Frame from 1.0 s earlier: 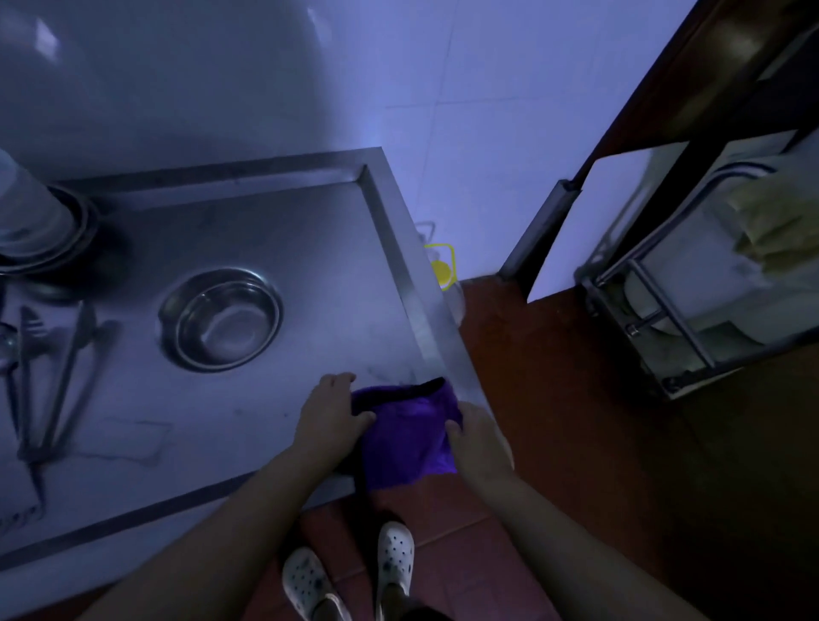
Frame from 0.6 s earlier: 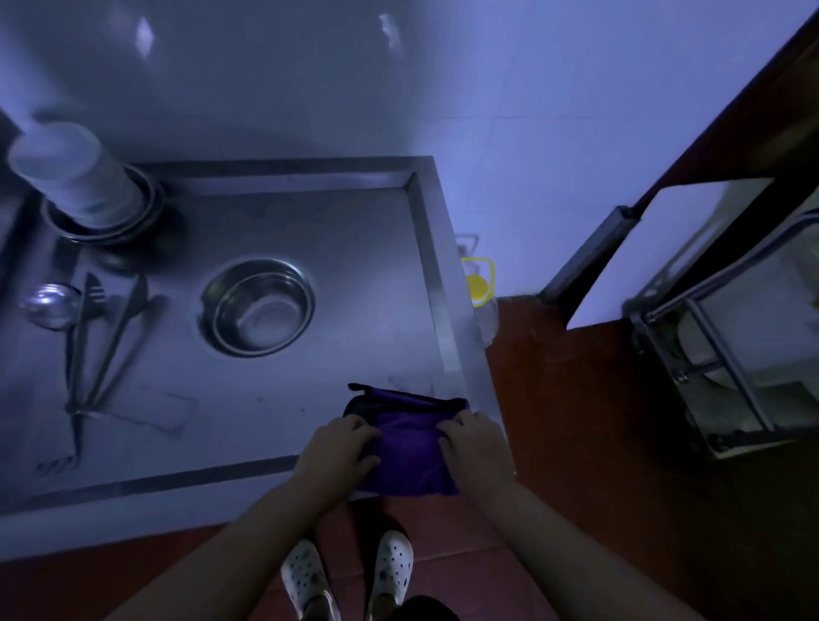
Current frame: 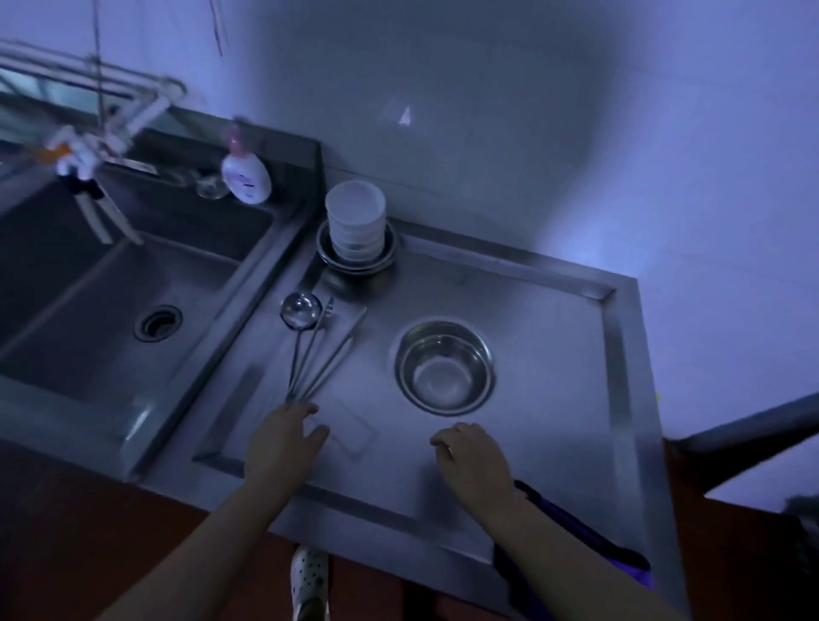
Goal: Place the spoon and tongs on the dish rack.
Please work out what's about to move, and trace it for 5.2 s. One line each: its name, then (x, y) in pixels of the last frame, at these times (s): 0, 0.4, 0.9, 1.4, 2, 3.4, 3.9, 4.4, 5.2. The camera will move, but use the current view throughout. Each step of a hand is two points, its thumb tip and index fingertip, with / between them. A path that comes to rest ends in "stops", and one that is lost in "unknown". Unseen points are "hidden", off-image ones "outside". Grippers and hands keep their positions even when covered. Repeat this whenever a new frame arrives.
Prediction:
steel ladle spoon: (298, 341) (298, 341) (295, 338) (299, 342) (240, 359) hidden hidden hidden hidden
metal tongs: (325, 351) (325, 351) (336, 355) (374, 375) (358, 374) hidden hidden hidden hidden
left hand: (323, 425)/(312, 407) (266, 381)/(258, 379) (272, 375)/(268, 369) (273, 368)/(268, 368) (209, 408)/(202, 412) unknown
right hand: (442, 437)/(430, 430) (314, 371)/(322, 363) (328, 365)/(331, 365) (367, 389)/(367, 385) (362, 398)/(361, 397) unknown

